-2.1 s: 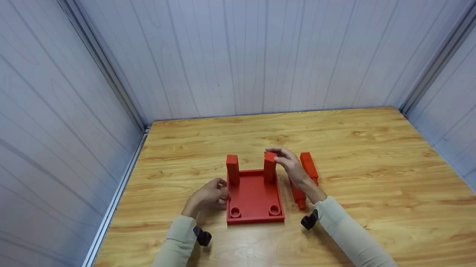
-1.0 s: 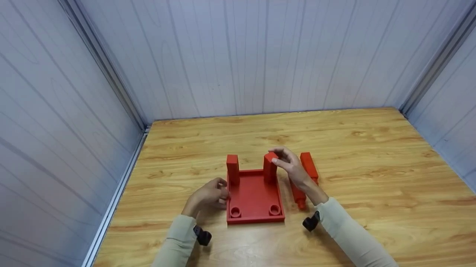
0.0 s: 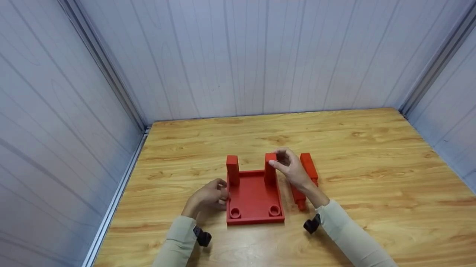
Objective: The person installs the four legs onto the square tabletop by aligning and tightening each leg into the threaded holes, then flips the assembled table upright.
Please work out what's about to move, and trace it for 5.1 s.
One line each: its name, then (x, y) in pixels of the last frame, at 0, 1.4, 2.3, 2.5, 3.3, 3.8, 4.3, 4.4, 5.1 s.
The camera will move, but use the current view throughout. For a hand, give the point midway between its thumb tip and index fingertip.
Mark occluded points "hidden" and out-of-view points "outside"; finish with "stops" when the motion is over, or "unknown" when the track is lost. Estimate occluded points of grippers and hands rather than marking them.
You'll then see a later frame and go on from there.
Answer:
right hand: (269, 156) (269, 156) (271, 154) (274, 153) (285, 149) (296, 146) (304, 146) (305, 146) (310, 149)

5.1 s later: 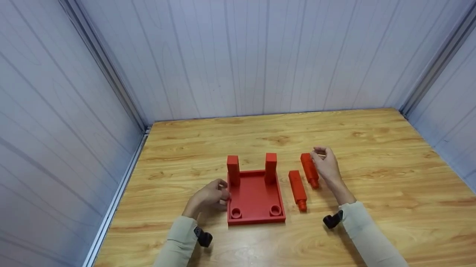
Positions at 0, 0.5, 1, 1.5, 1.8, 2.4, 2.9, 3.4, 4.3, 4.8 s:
red square table leg: (309, 170) (309, 170) (309, 170) (310, 170) (310, 170) (309, 168) (309, 165) (310, 165) (311, 158) (311, 156)
right hand: (311, 149) (311, 153) (308, 157) (306, 160) (307, 160) (309, 158) (312, 157) (312, 155) (313, 150) (313, 146)

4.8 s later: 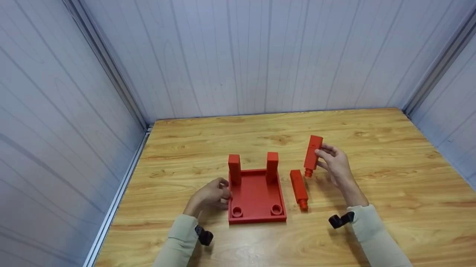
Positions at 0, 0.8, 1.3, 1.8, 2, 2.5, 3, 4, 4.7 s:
red square table leg: (312, 155) (313, 152) (310, 151) (302, 154) (297, 155) (282, 162) (274, 168) (259, 179) (248, 188)
right hand: (315, 146) (315, 144) (313, 144) (305, 145) (300, 148) (284, 155) (275, 163) (262, 173) (251, 184)

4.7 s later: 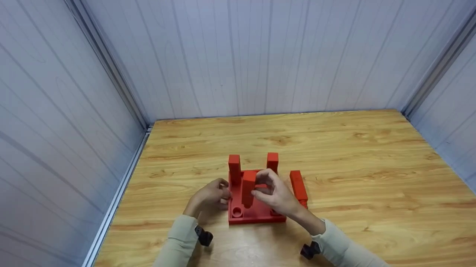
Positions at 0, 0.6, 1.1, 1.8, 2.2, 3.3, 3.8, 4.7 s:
red square table leg: (248, 188) (239, 197) (237, 199) stops
right hand: (251, 184) (243, 192) (239, 194) (237, 197) (237, 197) (232, 190) (233, 191) (236, 192)

